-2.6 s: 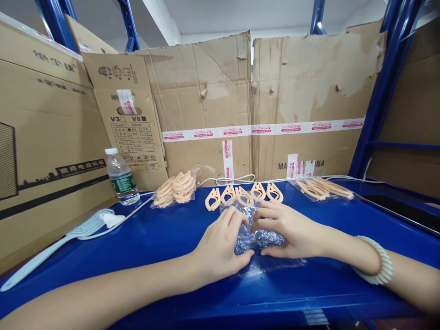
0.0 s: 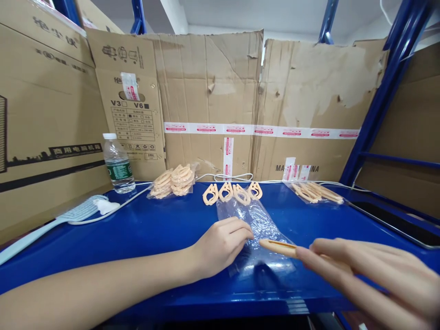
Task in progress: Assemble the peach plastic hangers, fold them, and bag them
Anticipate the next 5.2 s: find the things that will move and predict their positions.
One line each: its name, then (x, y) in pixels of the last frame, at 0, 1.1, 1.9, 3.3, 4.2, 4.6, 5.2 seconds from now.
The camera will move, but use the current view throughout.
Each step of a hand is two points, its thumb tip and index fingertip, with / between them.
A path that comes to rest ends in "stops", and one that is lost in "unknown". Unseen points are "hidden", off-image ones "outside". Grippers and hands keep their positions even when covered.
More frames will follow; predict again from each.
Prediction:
clear plastic bag: (256, 234) (249, 239) (266, 248) (260, 251) (259, 248) (264, 250) (266, 249)
folded peach hanger: (278, 247) (253, 216) (260, 222) stops
folded peach hanger: (255, 191) (255, 191) (255, 191) (274, 261) (234, 217) stops
left hand: (246, 239)/(256, 241) (250, 244)/(258, 243) (251, 251)/(262, 255) (247, 241)/(253, 247) (247, 243)/(252, 251) stops
right hand: (333, 291)/(295, 265) (266, 227)/(262, 226) (268, 186)/(255, 185) (316, 321)/(294, 309) (274, 287)/(242, 271) outside (252, 192)/(236, 190)

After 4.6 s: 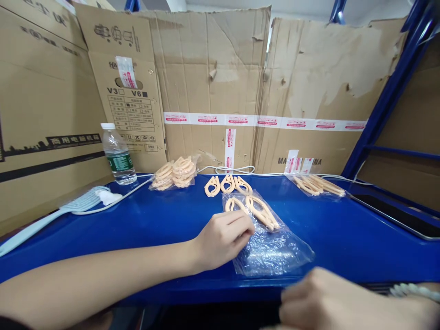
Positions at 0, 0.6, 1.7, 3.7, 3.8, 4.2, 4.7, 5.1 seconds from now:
clear plastic bag: (267, 238) (268, 237) (259, 232) (265, 236) (265, 236) (257, 236) (267, 237) (267, 236)
folded peach hanger: (243, 186) (243, 186) (277, 243) hidden hidden hidden hidden hidden
folded peach hanger: (228, 184) (228, 184) (228, 184) hidden (289, 252) (263, 222) hidden hidden
right hand: (273, 317)/(272, 324) (254, 183)/(237, 181) (291, 282)/(282, 284) unknown

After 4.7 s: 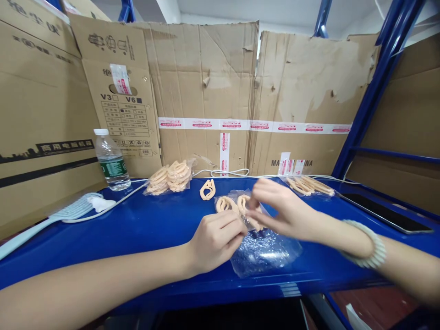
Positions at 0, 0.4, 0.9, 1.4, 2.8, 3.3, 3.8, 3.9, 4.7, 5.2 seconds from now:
clear plastic bag: (260, 238) (259, 238) (258, 234) (254, 234) (243, 248) (237, 244) (237, 237) (239, 237) (235, 235) (233, 232)
folded peach hanger: (208, 190) (208, 191) (224, 185) (286, 247) hidden hidden hidden hidden hidden hidden
left hand: (241, 231)/(245, 238) (240, 229)/(245, 237) (237, 227)/(242, 234) (237, 224)/(240, 230) (223, 262)/(234, 268) (232, 288)/(244, 276) (221, 254)/(231, 263) (220, 249)/(230, 255) (215, 241)/(206, 230) (214, 240)/(206, 238)
right hand: (247, 211)/(253, 213) (217, 188)/(203, 187) (234, 174)/(230, 179) (337, 294)/(302, 285) (277, 288)/(259, 260) (278, 259)/(271, 270) (268, 243)/(270, 260) (266, 242)/(270, 257) (253, 240)/(259, 239) (251, 236)/(259, 229)

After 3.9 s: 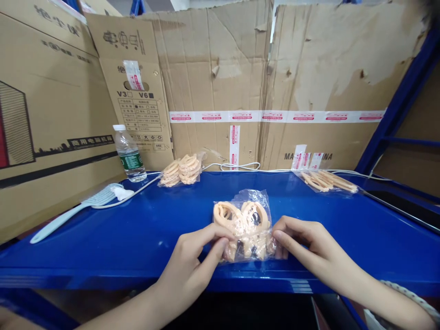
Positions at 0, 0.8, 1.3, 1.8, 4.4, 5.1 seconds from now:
clear plastic bag: (246, 229) (242, 227) (241, 224) (240, 221) (187, 158) (185, 158)
left hand: (227, 240)/(236, 246) (223, 231)/(214, 220) (222, 230)/(214, 228) (217, 229)/(215, 224) (171, 151)/(172, 153) (170, 154)/(168, 151)
right hand: (275, 236)/(278, 251) (262, 233)/(268, 233) (260, 229)/(268, 222) (256, 225)/(267, 215) unknown

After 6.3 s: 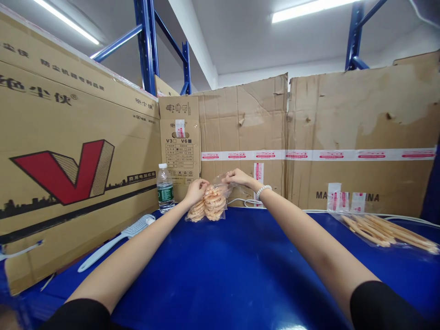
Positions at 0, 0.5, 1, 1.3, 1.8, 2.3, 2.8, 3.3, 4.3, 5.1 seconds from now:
clear plastic bag: (382, 231) (382, 231) (382, 231) (382, 231) (378, 230) (301, 258) (294, 260) (288, 268) (289, 270) (302, 280)
bunch of folded peach hangers: (388, 230) (388, 230) (388, 230) (388, 230) (387, 230) (297, 252) (286, 251) (274, 256) (278, 261) (285, 266)
folded peach hanger: hidden hidden hidden hidden hidden (318, 281) (296, 286) (270, 282) (276, 290) (290, 301)
left hand: (206, 184)/(210, 185) (203, 180)/(206, 180) (244, 214)/(250, 210) (359, 254)/(355, 241) (402, 258)/(379, 235) (292, 246)/(280, 242) (306, 289)/(294, 242) (263, 258)/(263, 234) (270, 269)/(273, 243) (269, 272)/(274, 241)
right hand: (220, 179)/(226, 185) (238, 173)/(236, 174) (330, 186)/(331, 191) (390, 210)/(383, 211) (377, 227)/(365, 224) (318, 264)/(303, 254) (318, 246)/(312, 256) (315, 280)/(332, 284) (288, 278)/(278, 240) (302, 312)/(277, 252)

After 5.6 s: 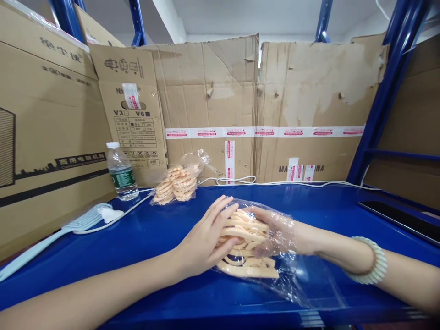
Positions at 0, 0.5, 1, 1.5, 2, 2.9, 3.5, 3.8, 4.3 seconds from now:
clear plastic bag: (260, 247) (261, 240) (251, 236) (242, 226) (240, 233) (246, 235) (240, 233) (229, 208) (181, 199)
bunch of folded peach hangers: (246, 229) (245, 225) (250, 227) (286, 200) (256, 200) (243, 210) stops
folded peach hanger: (246, 268) (233, 248) (233, 248) (233, 248) (233, 248) (227, 246) (231, 244) (260, 187) (263, 177)
left hand: (234, 238)/(239, 207) (223, 205)/(226, 200) (217, 208)/(217, 208) (210, 208)/(209, 207) (213, 208)/(210, 207) (211, 206)/(209, 205) (213, 206)/(209, 202) (199, 191)/(197, 188) (166, 176)/(164, 171)
right hand: (255, 258)/(237, 216) (255, 238)/(237, 207) (262, 235)/(242, 214) (304, 203)/(281, 189) (261, 199)/(258, 193) (252, 261)/(246, 244) (253, 229)/(252, 227) (288, 180)/(284, 173) (278, 177)/(277, 175)

